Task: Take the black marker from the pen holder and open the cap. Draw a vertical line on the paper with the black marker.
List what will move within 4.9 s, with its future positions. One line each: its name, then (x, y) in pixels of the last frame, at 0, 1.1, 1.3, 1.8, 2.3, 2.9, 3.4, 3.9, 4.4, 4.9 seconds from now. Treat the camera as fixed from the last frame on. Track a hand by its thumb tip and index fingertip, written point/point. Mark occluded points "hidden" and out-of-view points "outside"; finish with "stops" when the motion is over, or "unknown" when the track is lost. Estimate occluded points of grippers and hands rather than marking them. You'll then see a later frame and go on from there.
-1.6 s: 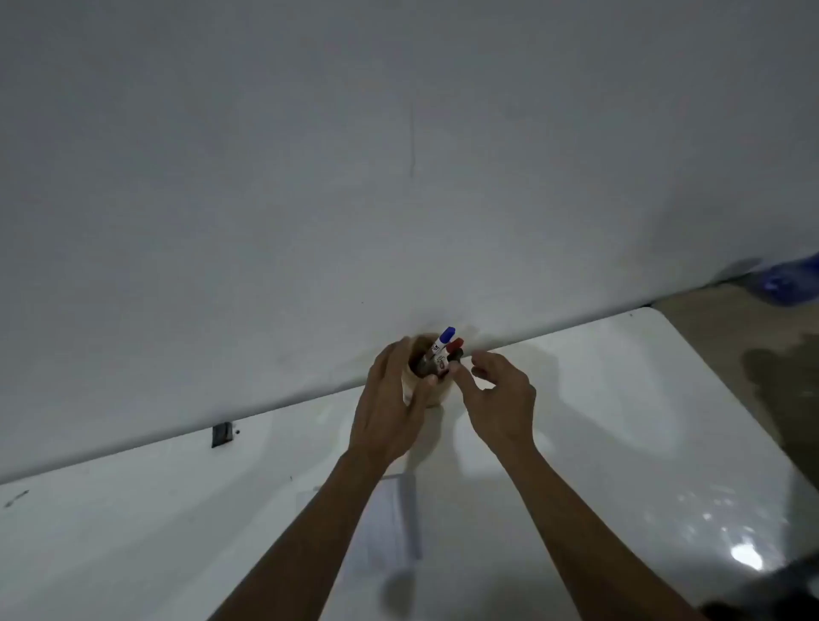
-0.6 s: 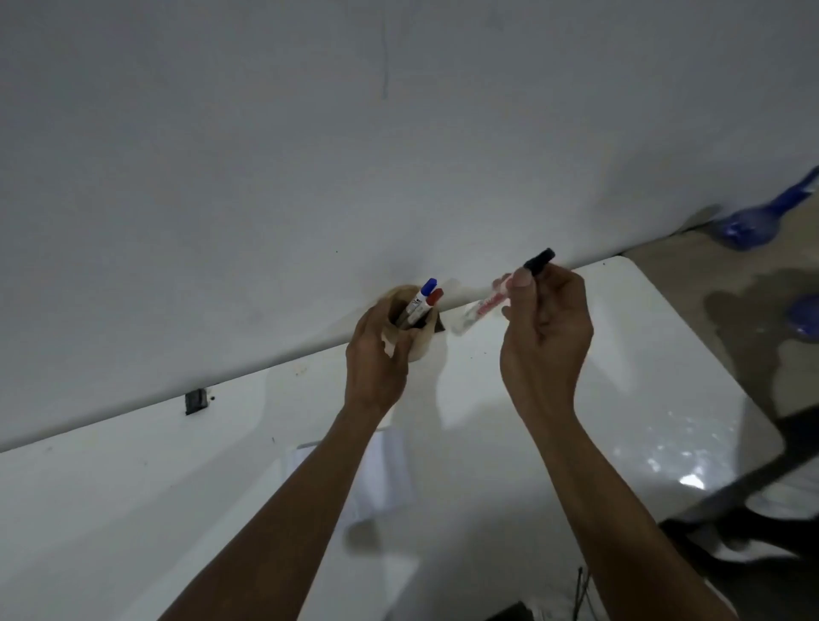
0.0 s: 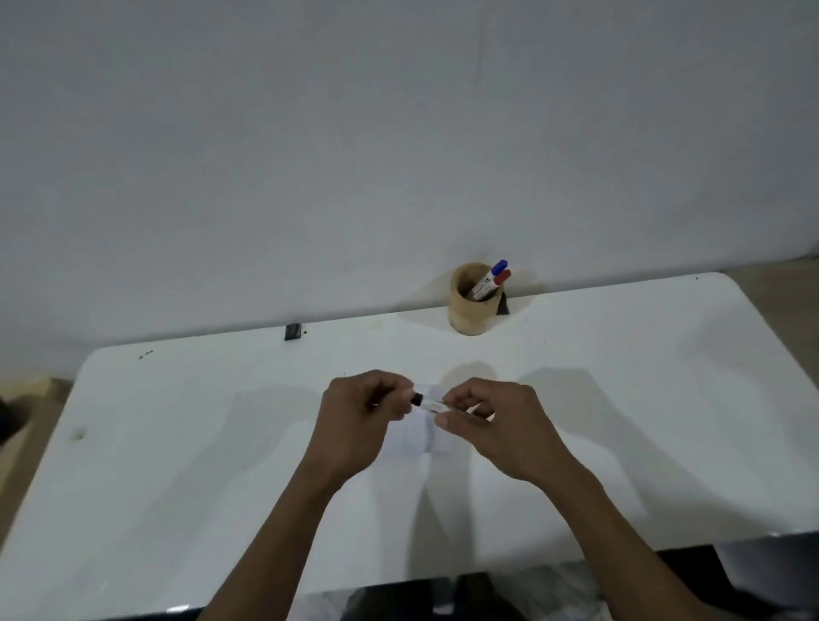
black marker with white barrel: (442, 408) (429, 369) (423, 389) (428, 389) (394, 390) (389, 390) (390, 391) (395, 375) (400, 386) (373, 369)
black marker cap: (415, 398) (296, 394) (301, 387) stops
left hand: (402, 393)/(409, 392) (299, 395)/(298, 396) (297, 389)/(298, 394) (326, 413)/(321, 397) (357, 441)/(352, 424) (361, 451)/(348, 421) (361, 450)/(347, 420) (361, 449)/(349, 420) (304, 385)/(303, 371) (303, 389)/(307, 382)
right hand: (440, 422)/(447, 409) (415, 370)/(409, 371) (410, 387)/(405, 391) (402, 394)/(413, 389) (366, 399)/(372, 393) (361, 395)/(371, 393) (363, 398)/(372, 399) (365, 382)/(379, 376) (373, 391)/(386, 378) (350, 362)/(355, 364)

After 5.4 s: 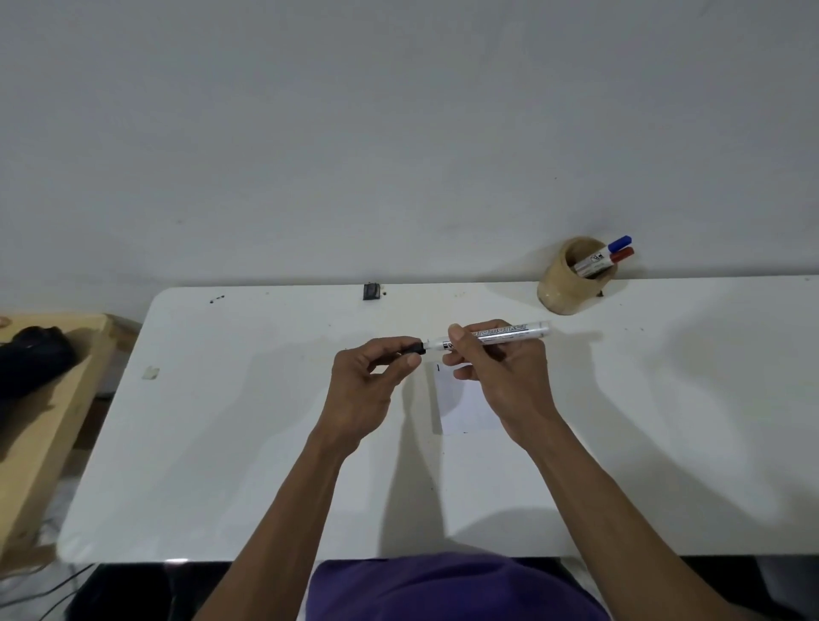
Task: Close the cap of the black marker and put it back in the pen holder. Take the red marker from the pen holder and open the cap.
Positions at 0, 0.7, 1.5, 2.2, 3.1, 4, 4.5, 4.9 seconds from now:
black marker with white barrel: (489, 337) (516, 336) (647, 277) (613, 234) (595, 257) stops
black marker cap: (413, 348) (459, 345) (673, 241) (648, 208) (618, 242) stops
red marker with white barrel: (604, 264) (604, 264) (604, 264) (604, 264) (604, 264) (718, 301) (519, 369) (487, 397)
red marker cap: (622, 253) (622, 253) (622, 253) (622, 253) hidden (705, 240) (499, 363) (423, 397)
left hand: (415, 357)/(417, 344) (457, 347)/(463, 351) (589, 288)/(558, 270) (632, 270)/(619, 226) (623, 274)/(622, 235) (578, 291)/(538, 263) (488, 351)/(496, 357) (433, 403)/(431, 396)
right hand: (455, 327)/(458, 338) (527, 327)/(543, 319) (642, 281)/(697, 214) (646, 208)/(654, 199) (622, 257)/(632, 257) (706, 237)/(719, 243) (504, 385)/(518, 363) (483, 387)/(501, 372)

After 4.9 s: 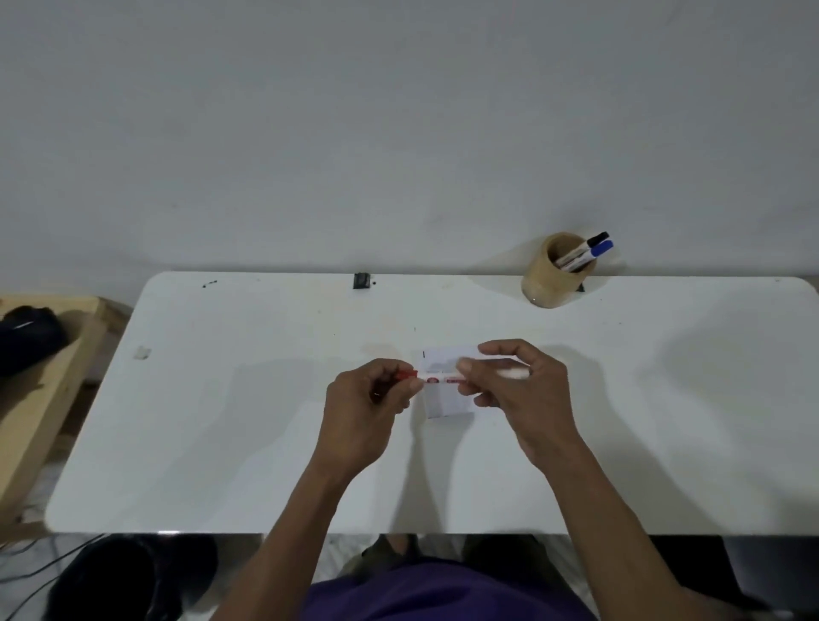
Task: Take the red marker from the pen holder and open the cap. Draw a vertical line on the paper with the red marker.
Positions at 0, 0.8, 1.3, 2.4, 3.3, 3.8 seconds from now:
red marker with white barrel: (467, 376) (513, 334) (515, 350) (474, 349) (474, 351) (477, 343)
red marker cap: (406, 375) (379, 341) (384, 336) stops
left hand: (415, 381)/(414, 375) (380, 343)/(375, 345) (386, 335)/(366, 319) (430, 397)/(417, 369) stops
right hand: (463, 366)/(481, 354) (490, 331)/(484, 336) (492, 349)/(492, 352) (445, 351)/(455, 351) (443, 353)/(455, 357) (444, 349)/(456, 348)

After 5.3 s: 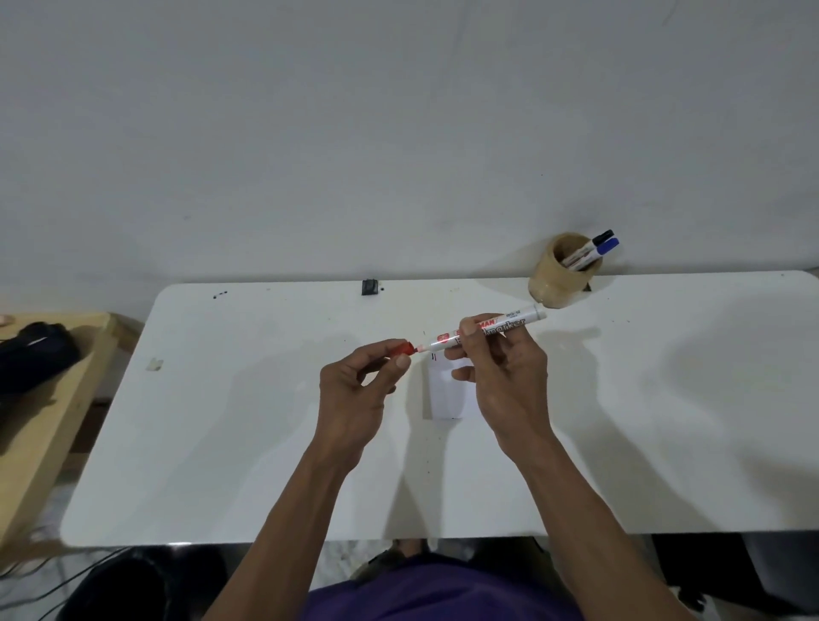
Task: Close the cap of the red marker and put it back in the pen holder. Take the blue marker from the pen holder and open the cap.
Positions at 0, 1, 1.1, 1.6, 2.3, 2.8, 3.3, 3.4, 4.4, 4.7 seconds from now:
red marker with white barrel: (484, 329) (511, 353) (513, 355) (599, 300) (601, 227) (582, 249) stops
red marker cap: (403, 350) (449, 353) (464, 340) (614, 256) (634, 205) (617, 221) (602, 236) stops
blue marker with white barrel: (587, 259) (587, 259) (587, 259) (587, 259) (587, 259) (587, 259) (587, 259) (587, 259) (536, 338) (475, 384)
blue marker cap: (608, 245) (608, 245) (608, 245) (608, 245) (608, 245) (608, 245) (608, 245) (614, 246) (530, 329) (440, 369)
left hand: (404, 356)/(406, 343) (447, 358)/(455, 352) (457, 341)/(465, 341) (570, 279)/(546, 264) (596, 271)/(570, 234) (593, 272)/(558, 238) (592, 270)/(557, 239) (591, 271)/(558, 239) (519, 319)/(522, 317) (432, 357)/(436, 367)
right hand: (469, 321)/(465, 329) (527, 345)/(540, 347) (530, 359)/(543, 358) (596, 301)/(623, 239) (624, 207)/(640, 195) (607, 219)/(601, 228) (595, 247)/(608, 256) (597, 247)/(606, 256) (510, 351)/(538, 329) (469, 406)/(478, 385)

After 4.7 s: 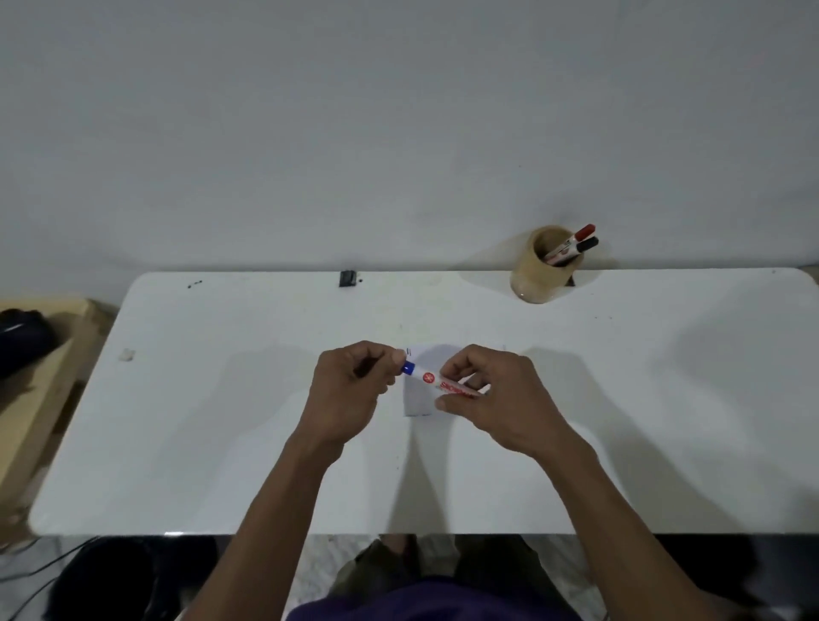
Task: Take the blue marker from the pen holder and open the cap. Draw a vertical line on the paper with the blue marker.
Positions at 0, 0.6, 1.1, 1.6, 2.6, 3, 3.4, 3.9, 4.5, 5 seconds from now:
blue marker with white barrel: (443, 383) (451, 374) (487, 332) (488, 333) (460, 345) (460, 343) (460, 346) (469, 333) (484, 343) (462, 323)
blue marker cap: (406, 368) (396, 390) (355, 333) (363, 330) (363, 330) (363, 330) (363, 330) (363, 330) (363, 328) (353, 339)
left hand: (399, 355)/(403, 365) (392, 386)/(398, 395) (359, 334)/(356, 335) (363, 329)/(346, 314) (414, 396)/(402, 367) (413, 396)/(401, 367) (414, 395)/(401, 366) (415, 395)/(403, 367) (369, 327)/(365, 321) (350, 346)/(354, 343)
right hand: (435, 405)/(445, 384) (429, 369)/(423, 376) (469, 325)/(467, 332) (458, 335)/(470, 333) (430, 347)/(442, 350) (429, 347)/(441, 349) (432, 352)/(444, 354) (436, 338)/(450, 334) (450, 344)/(455, 332) (441, 319)/(441, 323)

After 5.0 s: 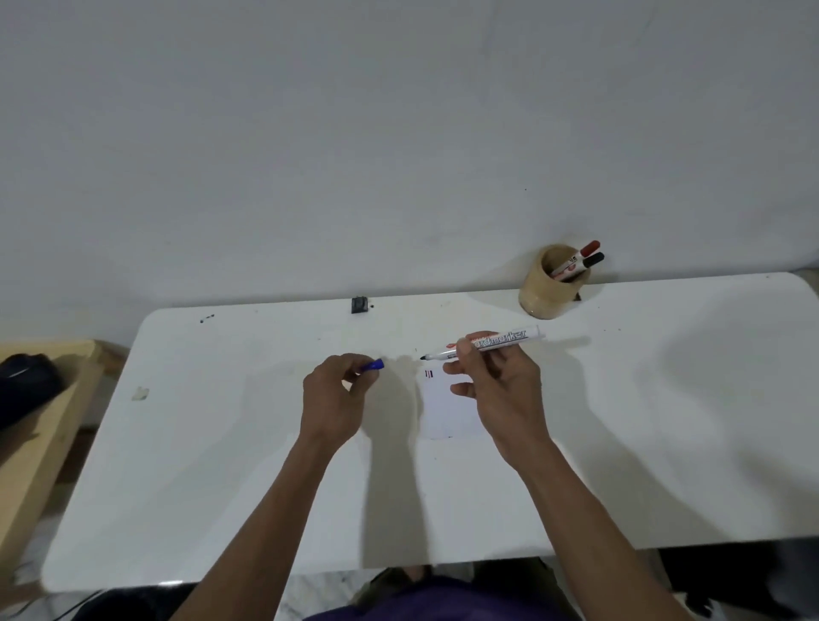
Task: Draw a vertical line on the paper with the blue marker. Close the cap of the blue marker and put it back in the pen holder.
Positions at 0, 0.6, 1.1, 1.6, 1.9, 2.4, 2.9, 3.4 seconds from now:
blue marker with white barrel: (484, 343) (457, 349) (499, 357) (548, 342) (630, 258) (590, 234) (572, 257) (580, 251)
blue marker cap: (372, 365) (394, 378) (436, 374) (529, 301) (648, 221) (618, 213) hidden hidden
left hand: (370, 373)/(373, 370) (396, 384)/(395, 374) (433, 378)/(436, 377) (533, 308)/(533, 312) (564, 291)/(535, 261) (586, 291)/(540, 256) (590, 283)/(554, 248) (595, 281)/(548, 247)
right hand: (464, 340)/(463, 344) (434, 352)/(436, 353) (472, 356)/(477, 353) (541, 360)/(547, 335) (618, 272)/(662, 201) (600, 224)/(617, 204) (588, 237)/(588, 239) (597, 236)/(597, 226)

